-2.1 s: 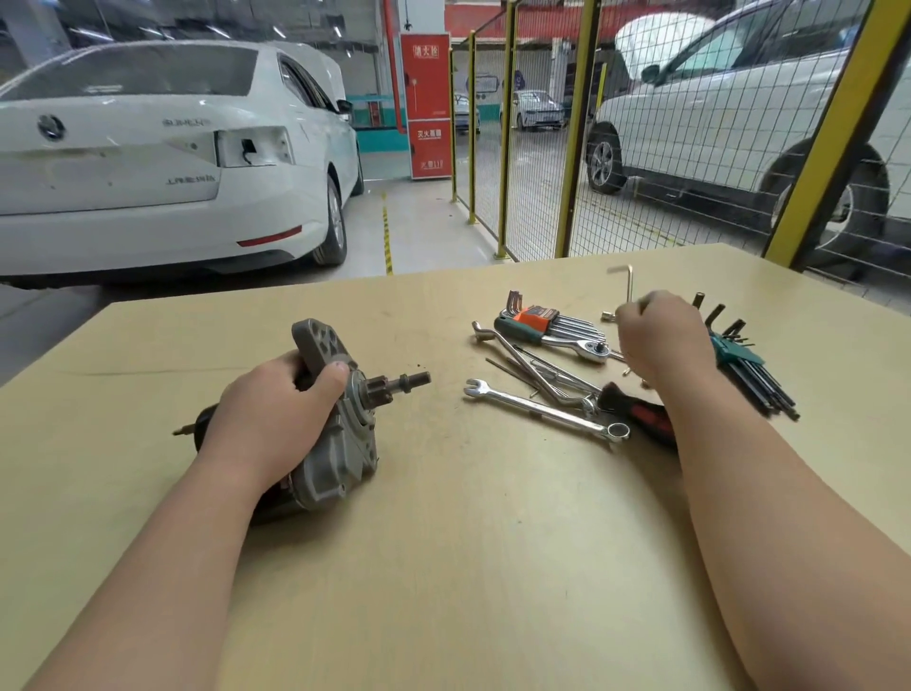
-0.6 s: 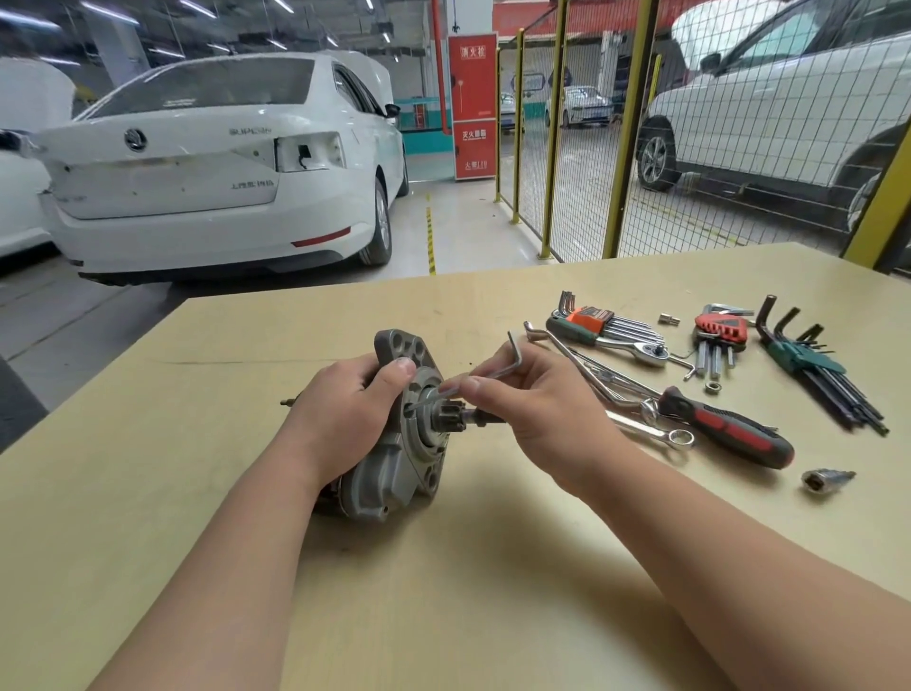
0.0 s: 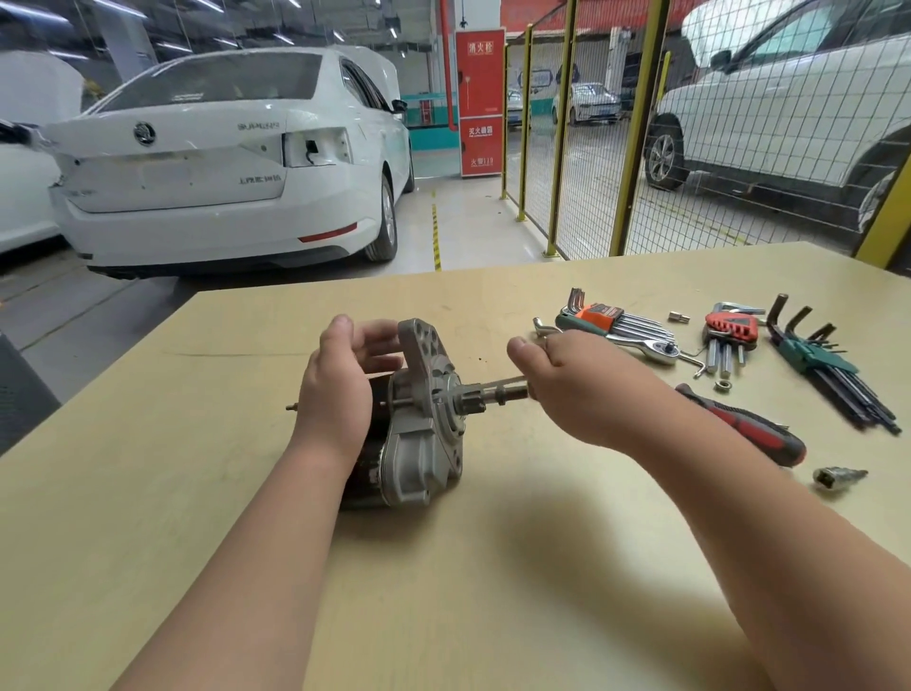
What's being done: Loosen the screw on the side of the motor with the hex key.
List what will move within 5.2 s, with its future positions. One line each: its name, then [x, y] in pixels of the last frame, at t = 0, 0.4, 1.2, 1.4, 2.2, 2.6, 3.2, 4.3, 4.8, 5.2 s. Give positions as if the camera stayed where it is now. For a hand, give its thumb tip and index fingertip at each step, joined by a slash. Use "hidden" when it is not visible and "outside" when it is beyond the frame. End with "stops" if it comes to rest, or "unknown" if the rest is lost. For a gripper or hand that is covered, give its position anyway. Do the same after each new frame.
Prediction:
grey and black starter motor: [404, 427] [405, 430] [409, 425] [407, 427] [407, 425] [406, 423] [397, 423] [385, 418] stops
silver L-shaped hex key: [505, 382] [494, 389] [478, 389] [482, 393] [486, 391] [507, 384] [482, 389] hidden hidden hidden
left hand: [343, 317]/[414, 333] [413, 343]/[430, 355] [471, 401]/[482, 391] [474, 399]/[478, 407] [472, 397]/[479, 405] [469, 392]/[475, 403] [466, 394]/[471, 395] [456, 386]/[459, 391] stops
right hand: [509, 333]/[538, 393] [489, 361]/[546, 414] [480, 378]/[547, 400] [479, 388]/[535, 406] [481, 391]/[543, 403] [499, 425]/[535, 405] [483, 369]/[502, 385] [463, 377]/[481, 381] [460, 383]/[485, 386] [463, 378]/[490, 389]

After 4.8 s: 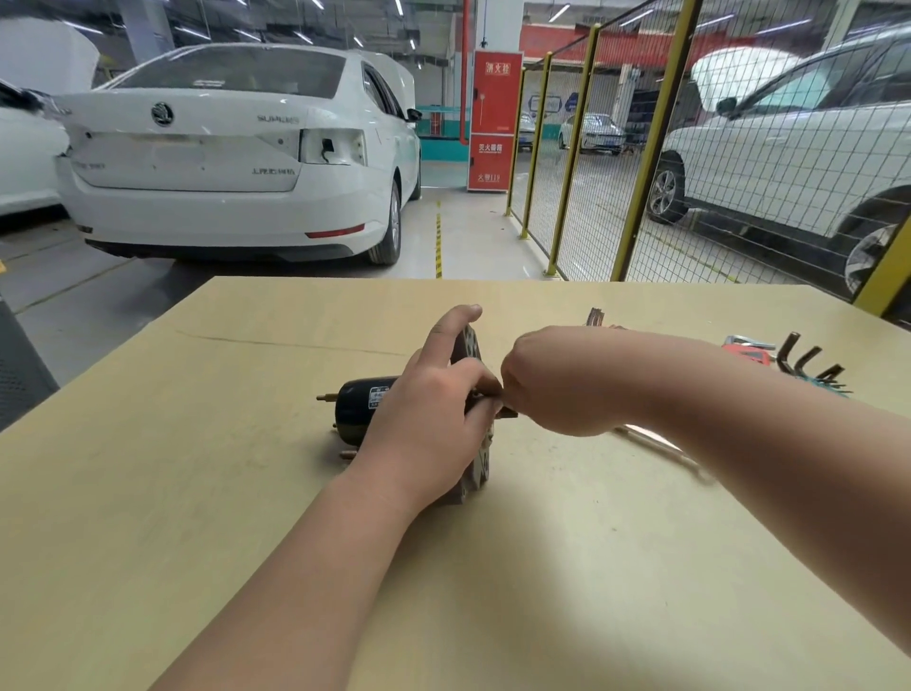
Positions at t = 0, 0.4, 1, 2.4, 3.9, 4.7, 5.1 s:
grey and black starter motor: [424, 415] [423, 417] [424, 416] [433, 429] [442, 413] [454, 415] [439, 434]
silver L-shaped hex key: hidden hidden [497, 396] [490, 392] [595, 431] [580, 343] [590, 378]
silver motor screw: hidden hidden hidden hidden hidden [545, 382] [568, 423]
left hand: [499, 392]/[499, 395] [498, 392]/[498, 395] [500, 397]/[504, 386] [421, 398]/[434, 415] [469, 396]/[472, 370] [487, 375]/[460, 340] [467, 331]/[469, 324]
right hand: [499, 388]/[520, 393] [503, 383]/[528, 396] [513, 374]/[525, 383] [508, 386]/[513, 398] [484, 375]/[507, 387] [567, 377]/[576, 392] [593, 403]/[597, 403]

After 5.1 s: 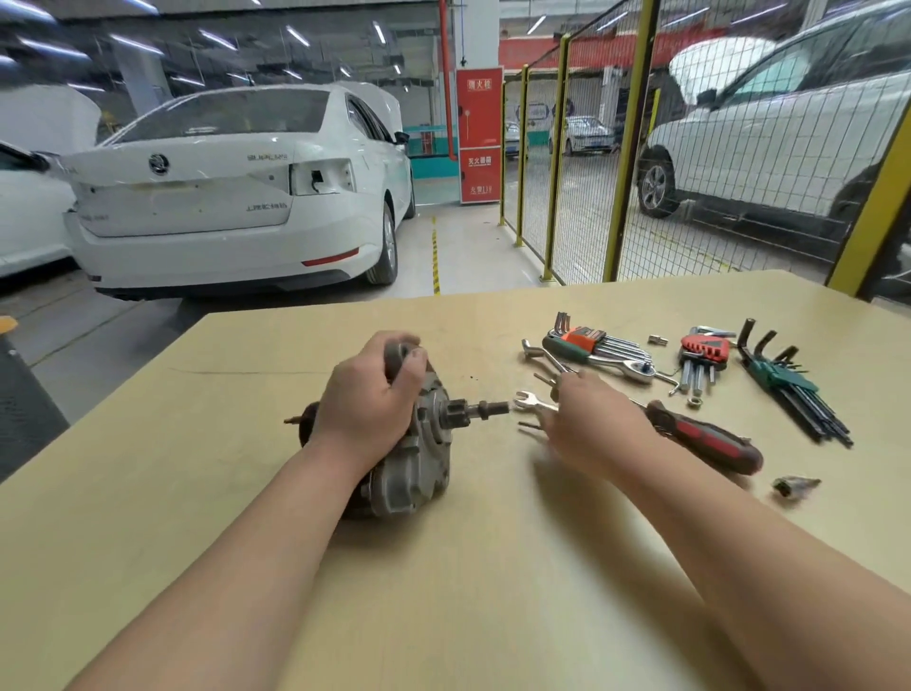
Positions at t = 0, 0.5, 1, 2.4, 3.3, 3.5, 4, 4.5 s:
grey and black starter motor: [396, 445] [361, 466] [357, 432] [358, 460] [350, 477] stops
silver L-shaped hex key: [547, 380] hidden hidden [407, 460] [472, 450] [466, 452] [458, 453] [452, 451]
left hand: [413, 348]/[419, 340] [420, 452]/[402, 410] [430, 421]/[408, 399] [419, 501]/[381, 380] [409, 466]/[411, 466] [406, 465]/[409, 464] [407, 466]/[413, 462] [409, 466]/[422, 452]
right hand: [550, 404]/[556, 403] [450, 428]/[460, 465] [435, 441]/[490, 436] [424, 442]/[454, 463] [498, 405]/[530, 468] [484, 420]/[526, 488] [481, 438]/[504, 470] [478, 434]/[489, 450]

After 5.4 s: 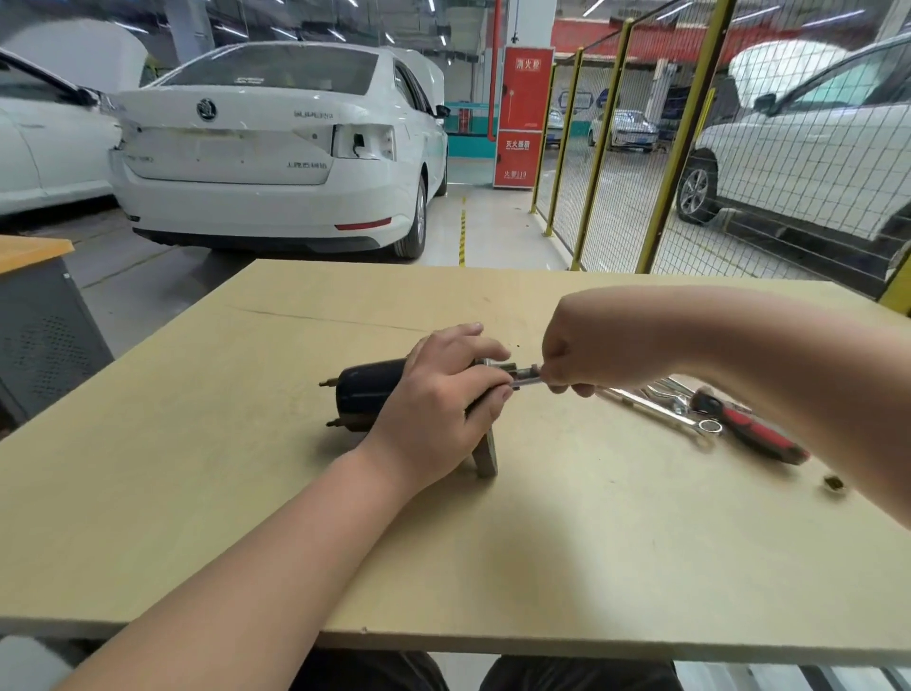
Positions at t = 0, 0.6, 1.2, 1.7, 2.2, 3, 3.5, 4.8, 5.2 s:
silver L-shaped hex key: [527, 380] [511, 377] [511, 377] [512, 379] [514, 381] [504, 382] [498, 382] [496, 385] [497, 374]
left hand: [499, 387]/[500, 382] [498, 384]/[491, 382] [499, 375]/[495, 372] [492, 378]/[496, 371] [494, 382]/[493, 381] [492, 379]/[486, 379] [496, 383]/[490, 378] [474, 422]/[445, 336] [496, 385]/[493, 376]
right hand: [536, 368]/[562, 395] [522, 364]/[546, 377] [510, 371]/[525, 367] [502, 374]/[533, 377] [515, 365]/[537, 376] [506, 370]/[526, 372] [509, 365]/[529, 375] [510, 364]/[523, 386] [504, 355]/[516, 359]

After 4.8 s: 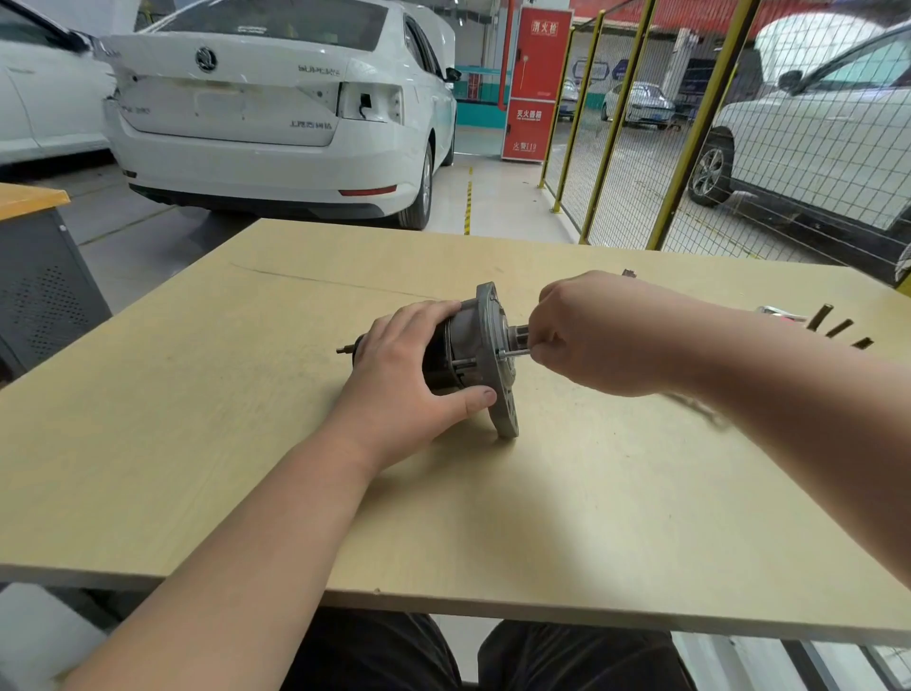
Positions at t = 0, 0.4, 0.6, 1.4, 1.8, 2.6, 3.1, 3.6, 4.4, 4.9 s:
grey and black starter motor: [448, 356] [440, 362] [439, 361] [456, 358] [459, 352] [471, 346] [463, 344] [478, 344] [492, 367] [501, 354]
silver L-shaped hex key: [517, 352] [517, 341] [518, 335] [518, 352] [560, 353] [629, 354] [547, 318] [568, 306] [568, 415] [569, 395]
silver motor screw: [467, 363] hidden hidden hidden hidden [584, 392] hidden hidden hidden hidden
left hand: [491, 390]/[464, 299] [517, 352]/[513, 343] [519, 345]/[512, 344] [494, 356]/[478, 327] [474, 377]/[464, 369] [491, 400]/[472, 332] [486, 432]/[432, 321] [500, 335]/[434, 281] [516, 413]/[462, 293] [539, 415]/[479, 282]
right hand: [533, 330]/[544, 354] [526, 321]/[539, 326] [524, 338]/[535, 337] [539, 324]/[540, 325] [498, 330]/[529, 354] [627, 357]/[611, 364] [535, 335]/[541, 344] [594, 326]/[553, 289] [591, 413]/[583, 424] [588, 401]/[590, 410]

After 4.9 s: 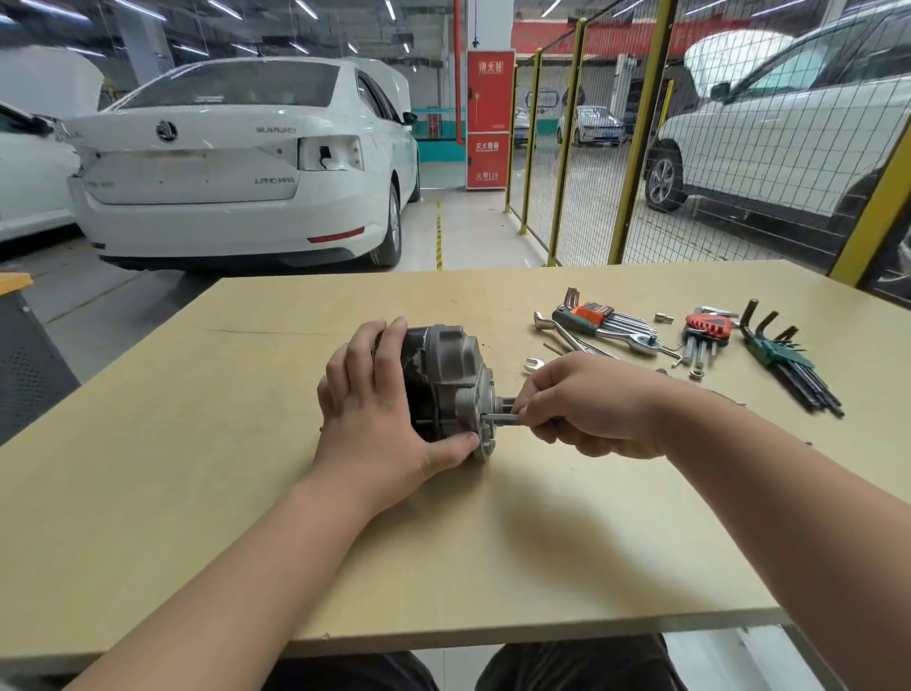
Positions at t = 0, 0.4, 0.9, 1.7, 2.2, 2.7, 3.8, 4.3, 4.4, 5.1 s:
silver L-shaped hex key: [504, 417] [500, 420] [504, 421] [485, 407] [485, 410] [484, 409] hidden [536, 404] stops
left hand: [475, 441]/[407, 323] [486, 436]/[398, 318] [486, 436]/[401, 319] [482, 425]/[401, 315] [481, 425]/[399, 316] [481, 423]/[396, 318] [487, 395]/[399, 309] stops
right hand: [523, 421]/[523, 430] [518, 427]/[520, 432] [508, 422]/[517, 441] [496, 412]/[523, 423] [491, 401]/[500, 434] [494, 407]/[503, 436] [498, 414]/[518, 415] [577, 378]/[575, 441] [562, 380]/[564, 434] [517, 372]/[541, 431]

